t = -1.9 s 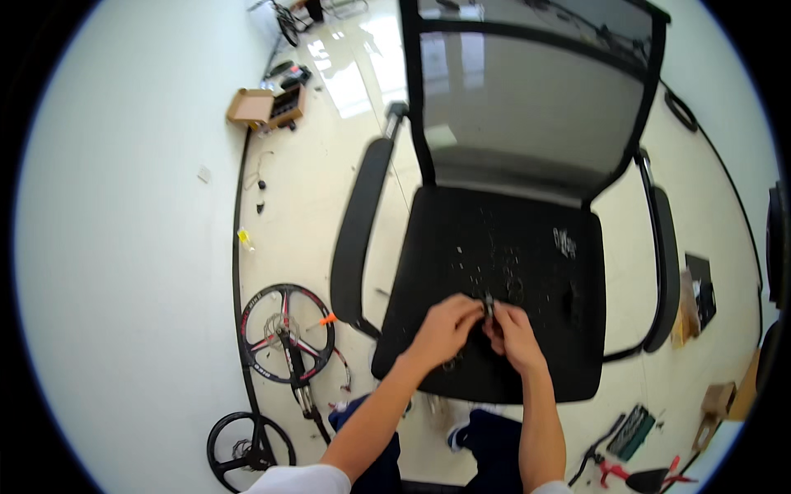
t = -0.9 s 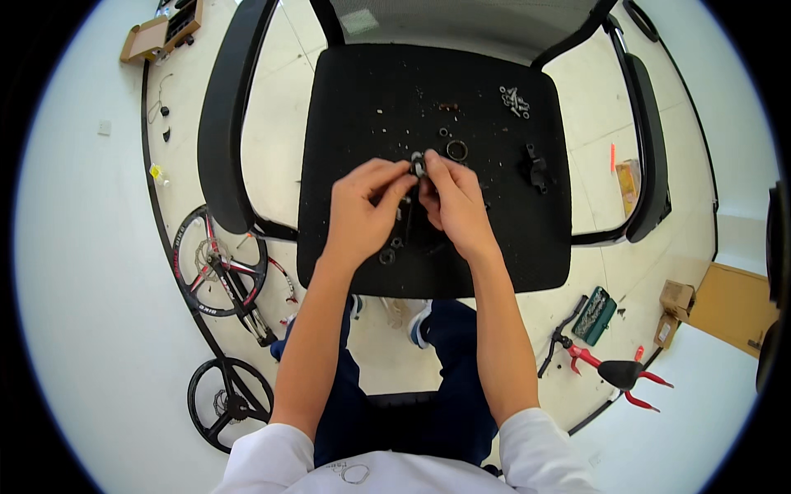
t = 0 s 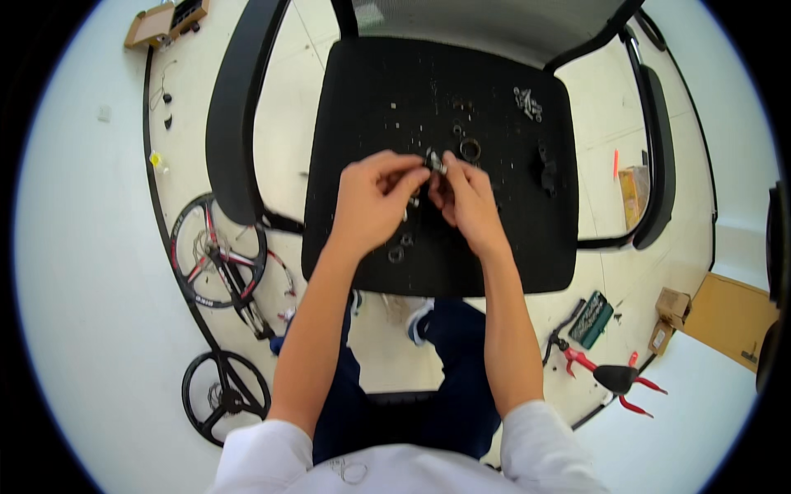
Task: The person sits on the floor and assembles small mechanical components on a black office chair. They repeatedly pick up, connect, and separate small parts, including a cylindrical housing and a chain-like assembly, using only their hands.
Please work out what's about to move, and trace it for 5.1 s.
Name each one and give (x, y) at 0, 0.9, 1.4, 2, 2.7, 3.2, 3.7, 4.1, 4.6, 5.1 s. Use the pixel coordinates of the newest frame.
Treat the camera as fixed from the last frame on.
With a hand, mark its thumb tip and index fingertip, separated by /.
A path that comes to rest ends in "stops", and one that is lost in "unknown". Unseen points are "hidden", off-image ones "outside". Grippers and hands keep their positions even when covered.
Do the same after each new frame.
black brake bracket with bolts: (428, 172) (421, 158) (428, 165) (433, 160) (417, 162) (409, 163) (395, 153) (412, 163) stops
small silver bolt: (439, 165) (429, 144) (433, 148) (438, 153) hidden hidden (507, 131) stops
left hand: (419, 168)/(420, 160) (417, 157)/(417, 151) (421, 172)/(421, 165) (424, 167)/(421, 162) (418, 160)/(413, 155) (409, 165)/(405, 146) (396, 156)/(392, 136) (410, 165)/(408, 141) (408, 174)/(406, 153) (405, 169)/(403, 147)
right hand: (446, 155)/(435, 189) (434, 156)/(435, 158) (448, 157)/(437, 183) (445, 166)/(449, 158) (443, 175)/(422, 148) (523, 160)/(526, 162) (461, 179)/(451, 167) (433, 194)/(428, 189) (427, 196)/(423, 189) (424, 191)/(421, 184)

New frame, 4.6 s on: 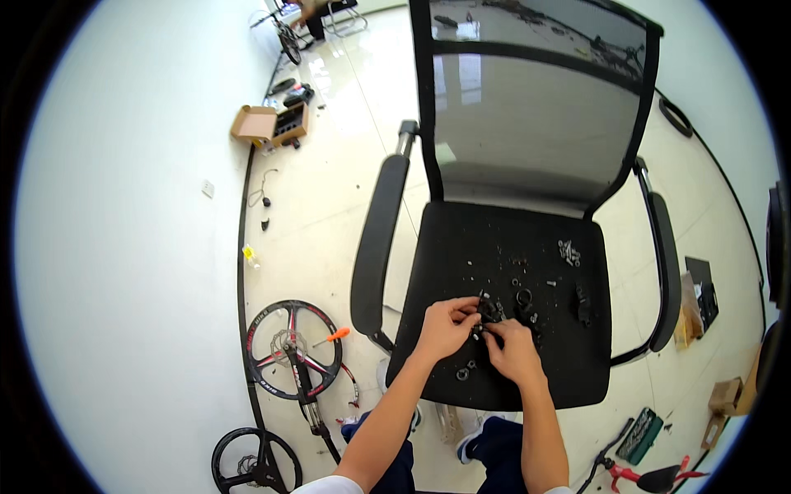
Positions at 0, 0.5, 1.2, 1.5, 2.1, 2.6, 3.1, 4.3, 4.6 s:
black brake bracket with bolts: (481, 314) (478, 311) (479, 314) (484, 312) (454, 349) (425, 417) (425, 443) (421, 481) (445, 484)
left hand: (477, 318)/(477, 301) (475, 314)/(475, 297) (478, 329)/(481, 307) (477, 322)/(480, 302) (459, 350)/(458, 341) (430, 420)/(427, 409) (417, 444)/(422, 424) outside/(421, 481) outside/(437, 485)
right hand: (489, 335)/(487, 330) (488, 331)/(486, 325) (486, 333)/(489, 331) (493, 331)/(491, 329) (476, 371)/(475, 364) (447, 438)/(448, 431) (453, 452)/(450, 446) outside outside

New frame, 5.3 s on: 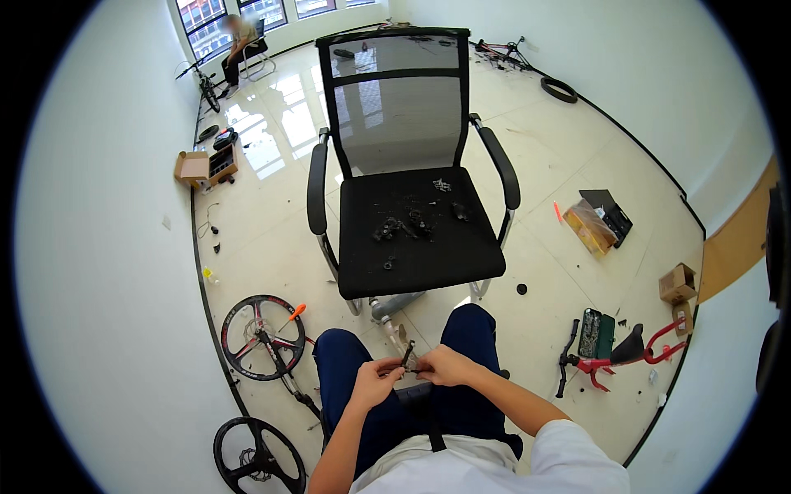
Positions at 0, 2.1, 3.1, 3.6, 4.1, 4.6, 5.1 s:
black brake bracket with bolts: (407, 358) (394, 230) (386, 235) (395, 234) stops
left hand: (402, 370)/(403, 362) (392, 240)/(392, 234) (389, 242)/(392, 233) (393, 237)/(397, 228) (397, 238)/(400, 236) stops
right hand: (421, 377)/(421, 372) (404, 239)/(402, 235) (398, 239)/(399, 235) (400, 233)/(402, 234) (405, 230)/(409, 236) (403, 232)/(407, 232) (402, 237)/(404, 230)

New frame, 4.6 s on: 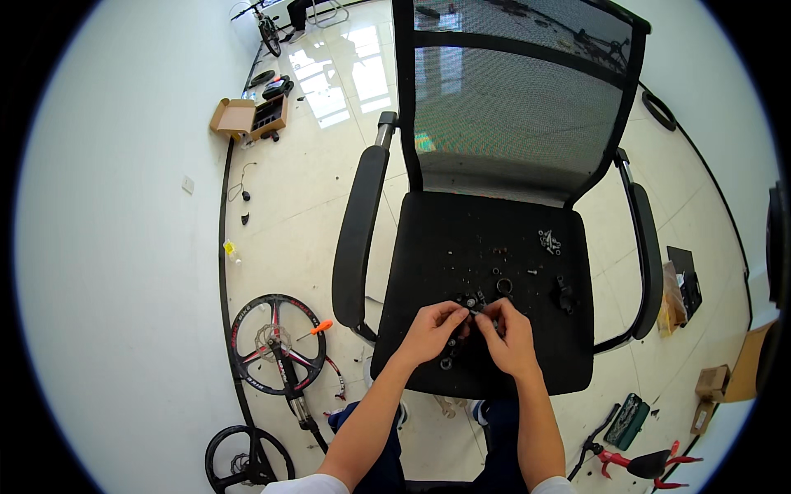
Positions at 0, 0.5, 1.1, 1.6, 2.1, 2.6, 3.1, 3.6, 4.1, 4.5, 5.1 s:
black brake bracket with bolts: (468, 310) (471, 311) (468, 309) (466, 307) (464, 307) (454, 300) (462, 303) (473, 300) (463, 304) (457, 299) (462, 303)
small silver bolt: hidden hidden hidden hidden (476, 316) (513, 303) (545, 291) stops
left hand: (465, 312)/(470, 319) (466, 313)/(470, 318) (462, 312)/(466, 316) (461, 308)/(465, 313) (454, 304)/(457, 316) (446, 294)/(452, 309) (457, 302)/(456, 305) (461, 310)/(460, 304) (458, 306)/(456, 305) (450, 296)/(452, 298) (461, 311)/(452, 317)
right hand: (481, 318)/(487, 318) (477, 323)/(483, 315) (478, 315)/(485, 314) (472, 317)/(477, 314) (479, 320)/(484, 313) (526, 293)/(526, 285) (475, 311)/(471, 316) (481, 309)/(471, 323) (474, 305)/(476, 311) (488, 292)/(480, 307) (523, 276)/(515, 303)

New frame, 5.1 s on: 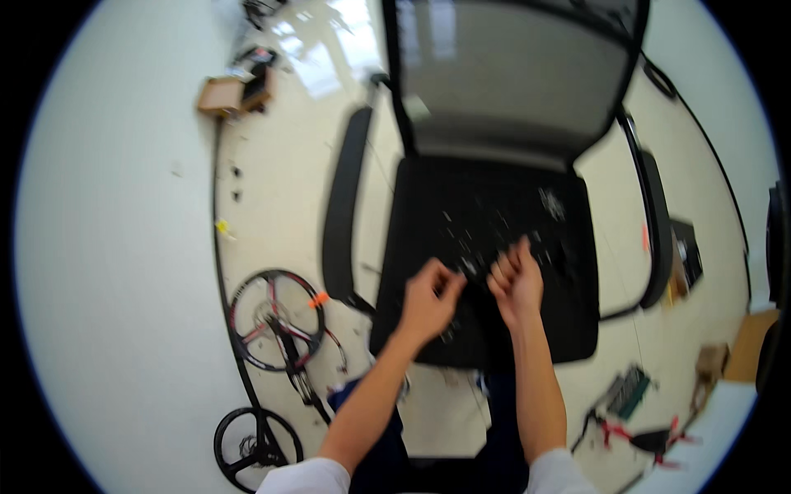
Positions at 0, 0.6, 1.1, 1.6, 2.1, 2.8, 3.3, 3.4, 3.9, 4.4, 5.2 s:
black brake bracket with bolts: (462, 269) (471, 279) (483, 284) hidden hidden (431, 260) (427, 266) (427, 264) (426, 269) (422, 270) (428, 266)
black hex key: hidden (535, 240) (544, 250) hidden hidden (494, 266) (484, 274) (486, 275) (475, 293) (494, 298) (490, 281)
left hand: (461, 277)/(451, 284) (472, 289)/(462, 291) (484, 293)/(477, 295) (467, 295)/(463, 300) (420, 270)/(428, 270) (437, 260)/(445, 273) (428, 251)/(441, 261) (428, 251)/(441, 261) (429, 255)/(441, 263) (410, 253)/(424, 257) (426, 252)/(439, 259)
right hand: (526, 239)/(519, 269) (534, 234)/(523, 263) (541, 241)/(534, 269) (475, 255)/(483, 259) (433, 285)/(434, 274) (478, 261)/(479, 255) (463, 276)/(460, 281) (464, 277)/(462, 282) (458, 290)/(454, 283) (463, 281)/(453, 266) (449, 288)/(451, 282)

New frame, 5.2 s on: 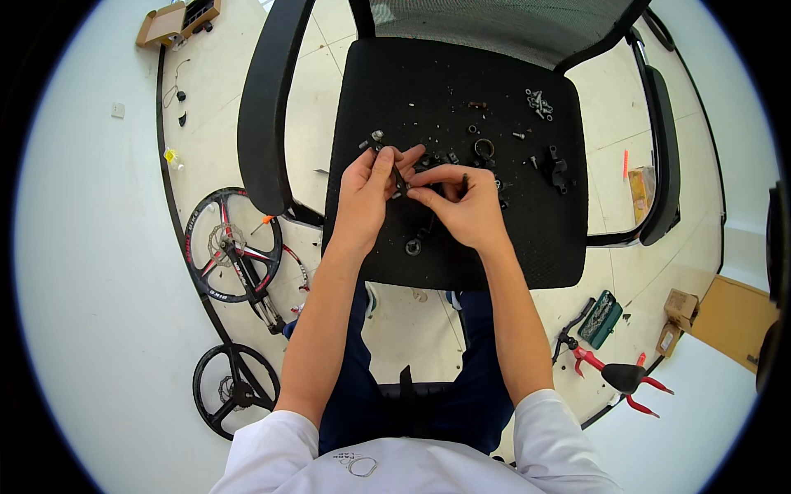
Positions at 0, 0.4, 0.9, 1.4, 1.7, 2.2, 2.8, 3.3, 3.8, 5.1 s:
black brake bracket with bolts: (389, 164) (397, 166) (398, 166) (411, 176) (447, 179) (452, 181) (410, 195) (427, 197) (425, 178) (436, 197)
left hand: (386, 147)/(403, 157) (400, 151)/(413, 157) (397, 147)/(412, 157) (394, 169)/(384, 140) (433, 208)/(437, 197) (415, 210)/(444, 211) (399, 201)/(404, 178) (428, 200)/(410, 174) (414, 180)/(415, 156) (416, 185)/(401, 139)
right hand: (416, 192)/(418, 184) (417, 184)/(416, 191) (419, 182)/(418, 189) (436, 180)/(434, 198) (462, 156)/(457, 185) (448, 163)/(444, 170) (420, 180)/(422, 192) (438, 174)/(436, 176) (432, 183)/(431, 194) (442, 168)/(438, 175)

